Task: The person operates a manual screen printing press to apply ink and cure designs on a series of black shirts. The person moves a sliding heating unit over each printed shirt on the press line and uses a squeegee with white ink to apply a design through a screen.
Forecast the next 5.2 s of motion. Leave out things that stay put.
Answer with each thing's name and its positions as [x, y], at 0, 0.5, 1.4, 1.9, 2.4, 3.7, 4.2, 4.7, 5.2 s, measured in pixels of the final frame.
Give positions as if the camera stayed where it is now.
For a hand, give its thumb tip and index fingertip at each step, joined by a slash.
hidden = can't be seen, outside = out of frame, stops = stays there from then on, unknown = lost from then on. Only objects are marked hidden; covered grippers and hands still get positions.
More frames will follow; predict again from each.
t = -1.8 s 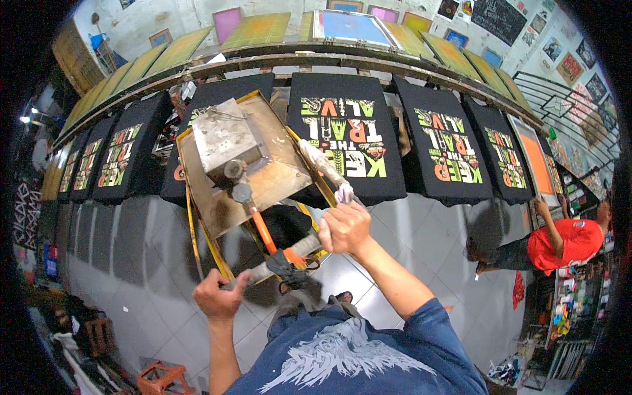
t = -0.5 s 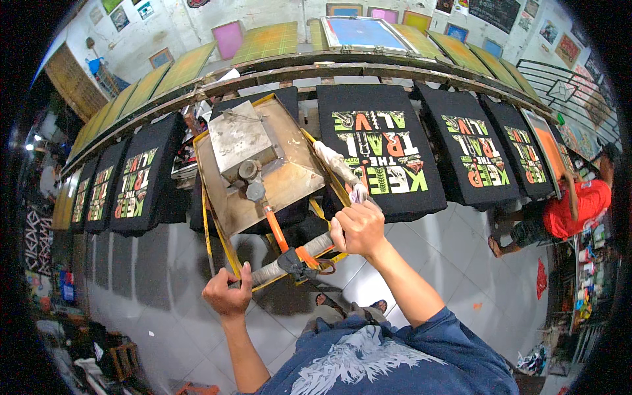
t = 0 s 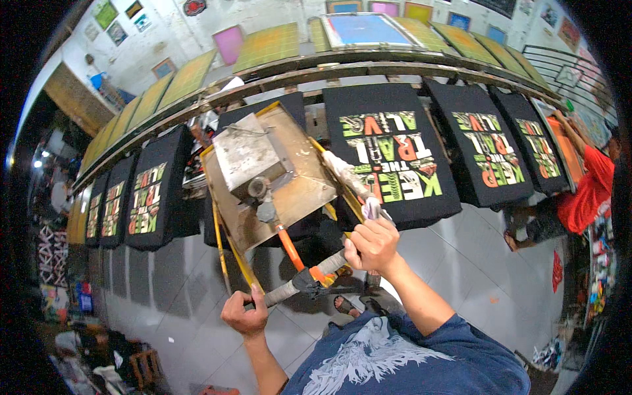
yellow-framed metal heating unit: [271, 190] [273, 186] [278, 184] [278, 184] [276, 191] [235, 191] [228, 188] [223, 178] [211, 191]
left hand: [253, 285]/[251, 303] [234, 298]/[242, 308] [224, 307]/[231, 306] [222, 306]/[231, 306] [232, 297]/[238, 302] [185, 261]/[193, 265] [182, 258]/[186, 264] [188, 262]/[190, 274] [168, 267]/[171, 275]
right hand: [347, 239]/[359, 244] [339, 247]/[354, 248] [334, 253]/[343, 244] [335, 252]/[344, 244] [338, 245]/[349, 242] [284, 229]/[304, 235] [275, 236]/[294, 244] [291, 240]/[299, 247] [261, 279]/[267, 288]

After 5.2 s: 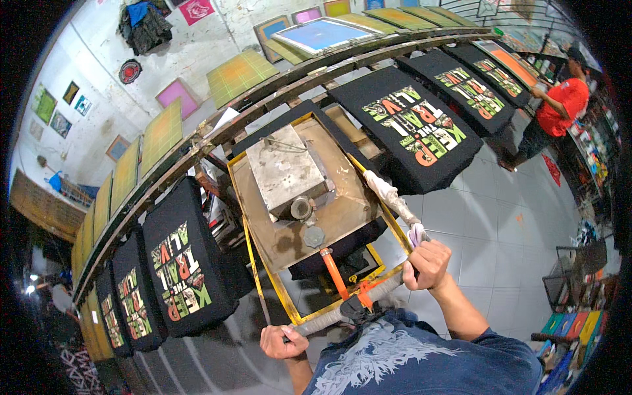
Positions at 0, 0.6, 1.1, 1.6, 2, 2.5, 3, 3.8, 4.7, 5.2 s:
yellow-framed metal heating unit: [304, 209] [288, 236] [289, 232] [303, 199] [309, 180] [313, 169] [317, 170] [324, 189] [319, 197] [319, 198]
left hand: [284, 327]/[289, 334] [248, 335]/[251, 346] [260, 333]/[261, 342] [331, 297]/[328, 308] [340, 273]/[341, 286] [333, 258]/[337, 272] [330, 261]/[335, 275] [348, 287]/[350, 303] stops
right hand: [407, 264]/[418, 267] [379, 312]/[389, 319] [392, 299]/[400, 301] [425, 206]/[431, 206] [414, 171]/[417, 171] [407, 155]/[413, 157] [405, 158]/[412, 159] [400, 198]/[401, 179] [347, 202]/[344, 184] [331, 202]/[347, 181]

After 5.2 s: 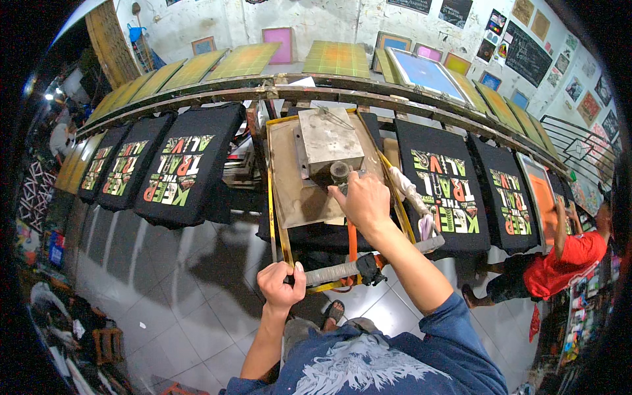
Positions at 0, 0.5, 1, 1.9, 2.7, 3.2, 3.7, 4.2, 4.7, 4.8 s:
yellow-framed metal heating unit: [324, 180] [324, 180] [321, 180] [319, 182] [335, 178] [340, 169] [342, 173] [344, 191] [353, 216] [353, 213]
left hand: [298, 264]/[290, 278] [298, 264]/[290, 278] [297, 263]/[290, 277] [304, 260]/[296, 273] [290, 262]/[287, 276] [291, 246]/[288, 258] [302, 237]/[298, 252] [290, 258]/[282, 271] [303, 269]/[292, 280] [300, 266]/[289, 277]
right hand: [332, 192]/[355, 186] [340, 204]/[358, 188] [346, 203]/[350, 186] [354, 202]/[349, 182] [403, 245]/[418, 240] [404, 217]/[415, 226] [408, 209]/[417, 216] [412, 255]/[419, 265] [422, 295]/[426, 308] [422, 292]/[425, 303]

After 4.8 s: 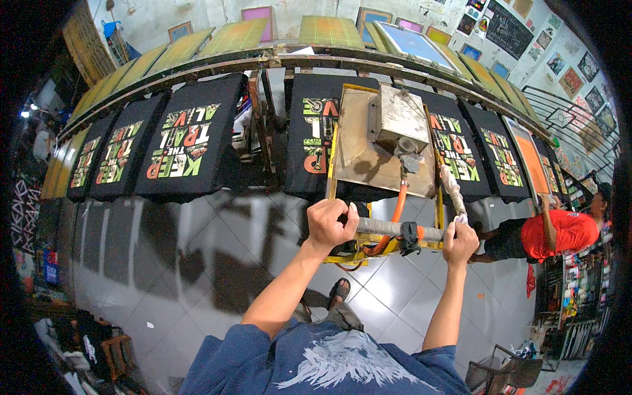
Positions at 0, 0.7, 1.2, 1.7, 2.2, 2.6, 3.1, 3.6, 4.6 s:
yellow-framed metal heating unit: [390, 154] [380, 172] [340, 183] [320, 171] [305, 174] [296, 173] [297, 175] [301, 171] [211, 199]
left hand: [352, 204]/[342, 217] [341, 245]/[334, 262] [273, 282]/[274, 297] [223, 260]/[228, 272] [243, 263]/[243, 276] [249, 262]/[244, 275] [245, 262]/[243, 275] [234, 263]/[237, 269] [185, 266]/[180, 276]
right hand: [451, 224]/[454, 234] [444, 231]/[448, 238] [401, 239]/[411, 243] [358, 249]/[376, 254] [380, 246]/[391, 254] [386, 241]/[394, 251] [385, 244]/[394, 254] [367, 241]/[379, 250] [305, 280]/[314, 291]

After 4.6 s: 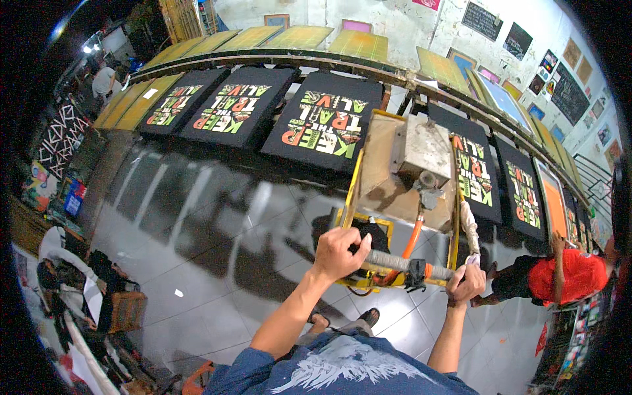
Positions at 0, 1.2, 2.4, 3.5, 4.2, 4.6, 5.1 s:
yellow-framed metal heating unit: [413, 183] [336, 158] [276, 133] [262, 134] [251, 135] stops
left hand: [369, 238]/[355, 247] [285, 233]/[285, 227] [197, 191]/[200, 189] [200, 187]/[211, 186] [231, 179]/[237, 184] [222, 184]/[224, 188] [212, 191]/[218, 190]
right hand: [463, 265]/[463, 277] [407, 231]/[413, 239] [303, 195]/[315, 202] [290, 218]/[304, 201] [323, 188]/[323, 173] [334, 192]/[338, 182] [336, 209]/[330, 192]

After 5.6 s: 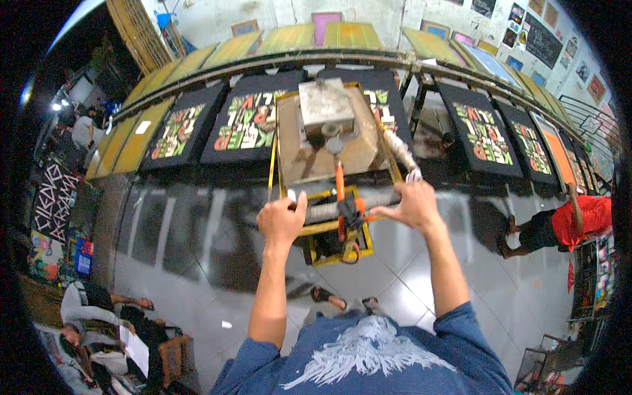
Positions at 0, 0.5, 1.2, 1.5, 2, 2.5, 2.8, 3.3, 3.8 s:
yellow-framed metal heating unit: [330, 143] [355, 148] [371, 136] [374, 130] [368, 136] [349, 136] [342, 139] [319, 138] [305, 142]
left hand: [302, 194]/[292, 208] [298, 213]/[294, 225] [331, 157]/[324, 169] [333, 155]/[326, 166] [348, 192]/[324, 200] [313, 203]/[295, 215] [267, 195]/[259, 206] [273, 191]/[270, 199] [284, 197]/[279, 204]
right hand: [373, 214]/[402, 198] [381, 253]/[412, 243] [408, 212]/[432, 201] [402, 205]/[430, 200] [400, 213]/[430, 204] [376, 221]/[407, 208] [346, 220]/[376, 210] [357, 210]/[384, 201] [395, 216]/[395, 193]

